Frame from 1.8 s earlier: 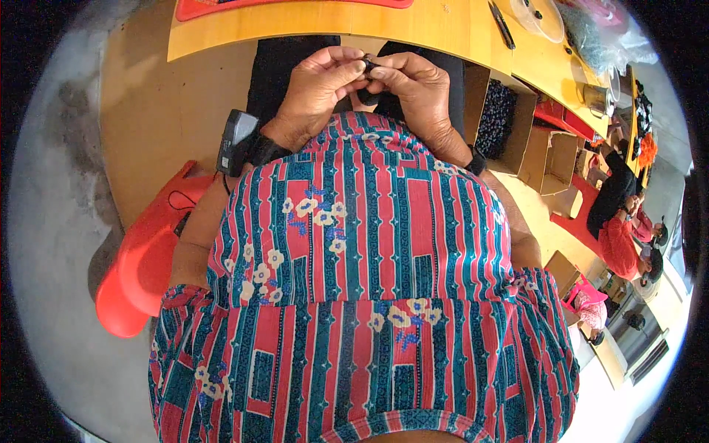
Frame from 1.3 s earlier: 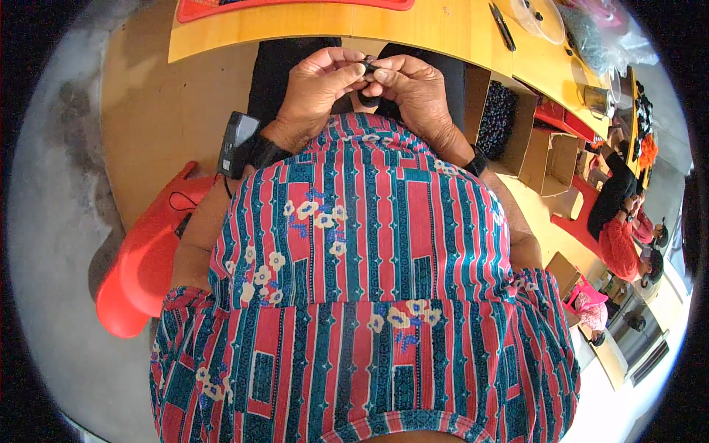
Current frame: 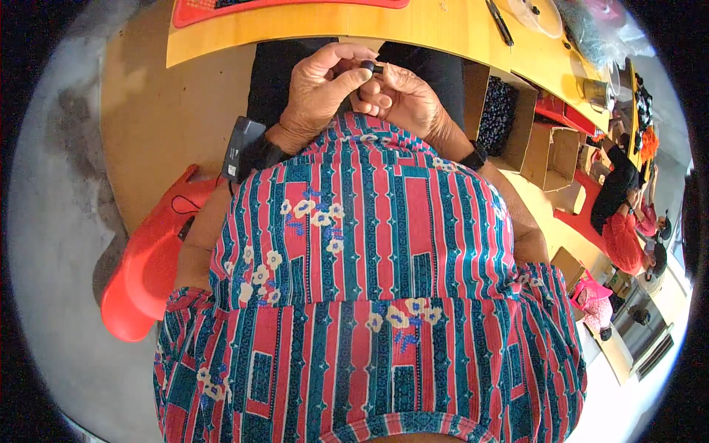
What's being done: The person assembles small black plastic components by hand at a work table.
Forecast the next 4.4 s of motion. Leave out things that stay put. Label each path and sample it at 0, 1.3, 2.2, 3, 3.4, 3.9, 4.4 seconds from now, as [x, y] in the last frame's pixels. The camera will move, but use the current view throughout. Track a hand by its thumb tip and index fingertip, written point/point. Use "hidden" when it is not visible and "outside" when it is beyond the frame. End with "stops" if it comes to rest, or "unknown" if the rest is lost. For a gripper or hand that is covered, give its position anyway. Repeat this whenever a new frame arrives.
right hand: [391, 64]/[375, 84] [382, 63]/[369, 79] [383, 62]/[374, 78] [383, 70]/[372, 84] [378, 68]/[358, 76] [379, 65]/[363, 73] [380, 63]/[365, 73]

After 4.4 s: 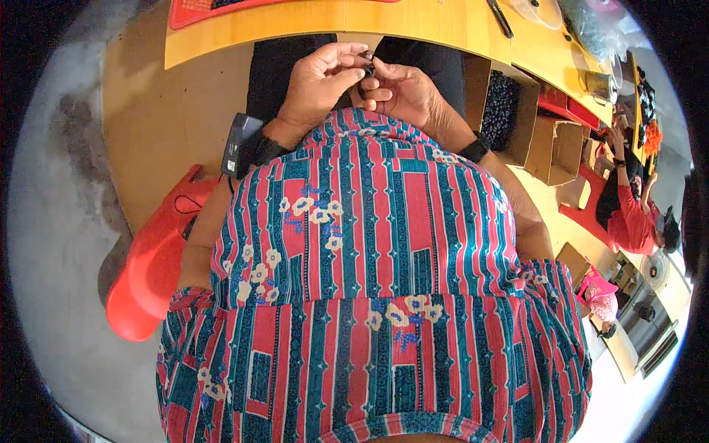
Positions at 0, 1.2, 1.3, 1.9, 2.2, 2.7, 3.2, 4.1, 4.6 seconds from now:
black plastic cord stopper: [368, 68] [363, 65] [363, 65] [363, 65] [358, 68] [387, 60] [420, 54] hidden hidden
left hand: [356, 67]/[365, 48] [361, 73]/[359, 48] [361, 72]/[360, 49] [358, 70]/[362, 48] [369, 69]/[374, 53] [367, 70]/[376, 57] [348, 47]/[364, 45] [350, 64]/[360, 55] [357, 69]/[371, 59]
right hand: [378, 59]/[363, 69] [374, 61]/[368, 66] [374, 61]/[368, 65] [372, 60]/[361, 75] [364, 67]/[357, 79] [363, 72]/[354, 79] [439, 46]/[407, 53] outside outside

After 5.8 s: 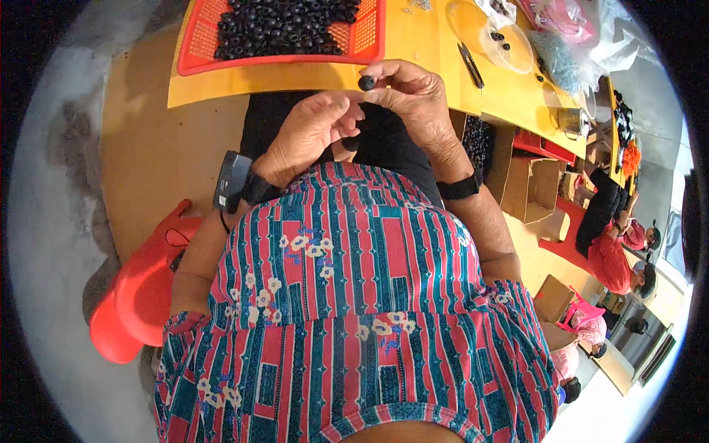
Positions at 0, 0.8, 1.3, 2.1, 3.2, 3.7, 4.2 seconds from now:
black plastic cord stopper shell: [367, 82] [359, 101] [359, 107] [368, 93] [369, 84] [333, 75] [366, 80]
left hand: [340, 99]/[358, 102] [347, 100]/[356, 99] [350, 109]/[355, 107] [367, 98]/[366, 94] [366, 82]/[361, 85] [331, 71]/[330, 72] [366, 82]/[365, 75]
right hand: [369, 93]/[368, 74] [367, 109]/[365, 95] [374, 111]/[373, 102] [376, 103]/[372, 87] [370, 92]/[371, 77] [334, 86]/[331, 73] [391, 78]/[372, 70]

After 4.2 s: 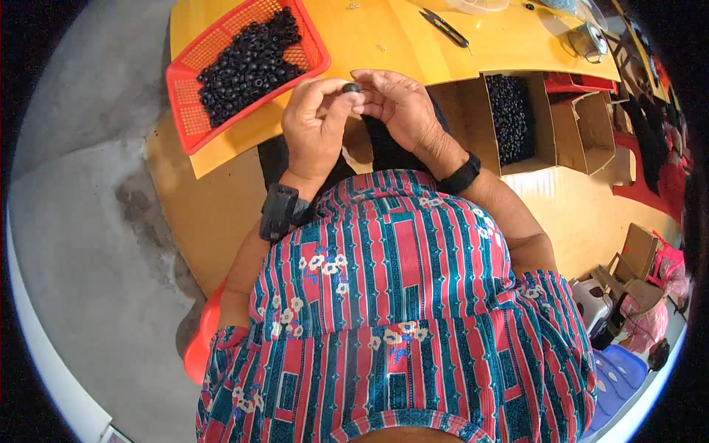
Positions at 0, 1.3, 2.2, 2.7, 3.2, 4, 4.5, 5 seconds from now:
black plastic cord stopper shell: [351, 89] [358, 91] [350, 92] [352, 90] [346, 98] [355, 108] [350, 106] [354, 111]
tiny metal spring: [381, 48] [381, 48] [381, 48] [381, 48] [381, 48] [363, 84] [352, 109] [350, 116]
left hand: [348, 92]/[345, 86] [357, 96]/[355, 88] [350, 94]/[357, 90] [346, 93]/[353, 90] [342, 99]/[347, 98] [349, 112]/[353, 110] [341, 112]/[352, 107] [349, 117]/[355, 109]
right hand: [375, 76]/[356, 75] [372, 88]/[364, 80] [365, 95]/[358, 79] [360, 97]/[356, 89] [400, 64]/[398, 63] [392, 49]/[403, 47] [369, 108]/[367, 115] [363, 111]/[363, 122]

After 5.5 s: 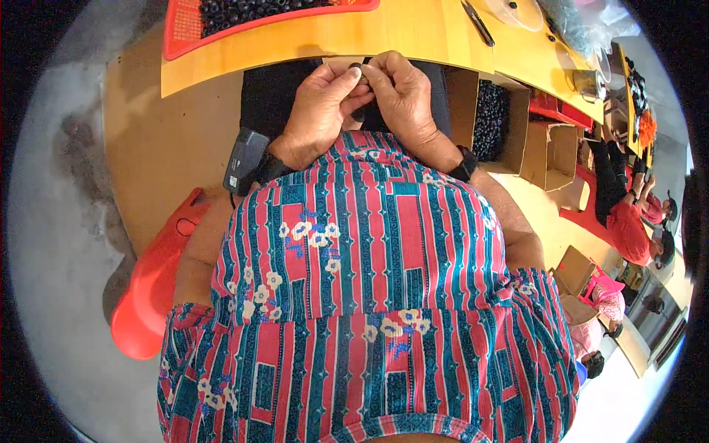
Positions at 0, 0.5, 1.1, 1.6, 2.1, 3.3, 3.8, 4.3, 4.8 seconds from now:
black plastic cord stopper shell: [356, 68] [350, 67] [356, 71] [360, 73] [361, 78] [333, 80] stops
left hand: [352, 72]/[359, 70] [347, 72]/[354, 68] [346, 71]/[358, 72] [345, 70]/[359, 72] [341, 76]/[356, 76] [318, 78]/[335, 79] stops
right hand: [367, 69]/[370, 74] [357, 82]/[368, 73] [366, 80]/[371, 75] [363, 84]/[367, 67] [360, 85]/[356, 70] [394, 66]/[372, 59] [394, 73]/[383, 67] [390, 68]/[374, 58] [389, 69]/[372, 62]

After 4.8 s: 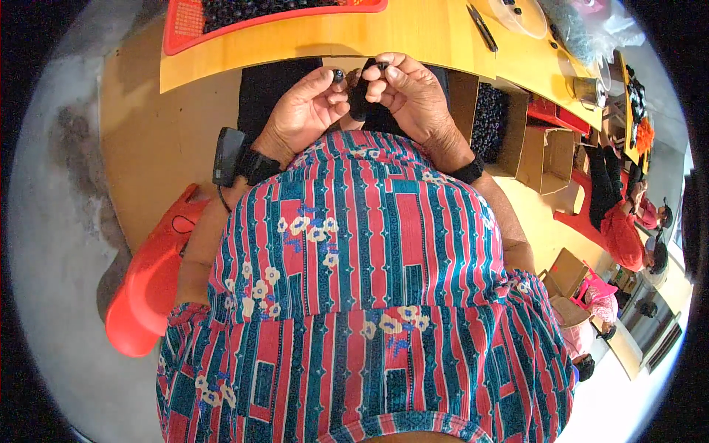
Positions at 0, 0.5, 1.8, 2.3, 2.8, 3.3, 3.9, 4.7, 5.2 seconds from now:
black plastic cord stopper shell: [338, 75] [346, 79] [356, 81] stops
small black plastic plunger: [383, 65] [370, 77] [367, 78] stops
left hand: [323, 73]/[340, 73] [333, 77]/[346, 78] [347, 83]/[355, 81] [346, 83]/[354, 82] [346, 82]/[351, 81] [348, 82]/[352, 79] [347, 82]/[355, 83] [351, 88]/[356, 82] [350, 83]/[353, 78]
right hand: [394, 69]/[377, 61] [377, 79]/[365, 69] [373, 79]/[362, 71] [371, 81]/[362, 72] [371, 82]/[362, 73] [371, 82]/[363, 72] [370, 88]/[361, 76] [372, 84]/[367, 80] [368, 82]/[374, 74]

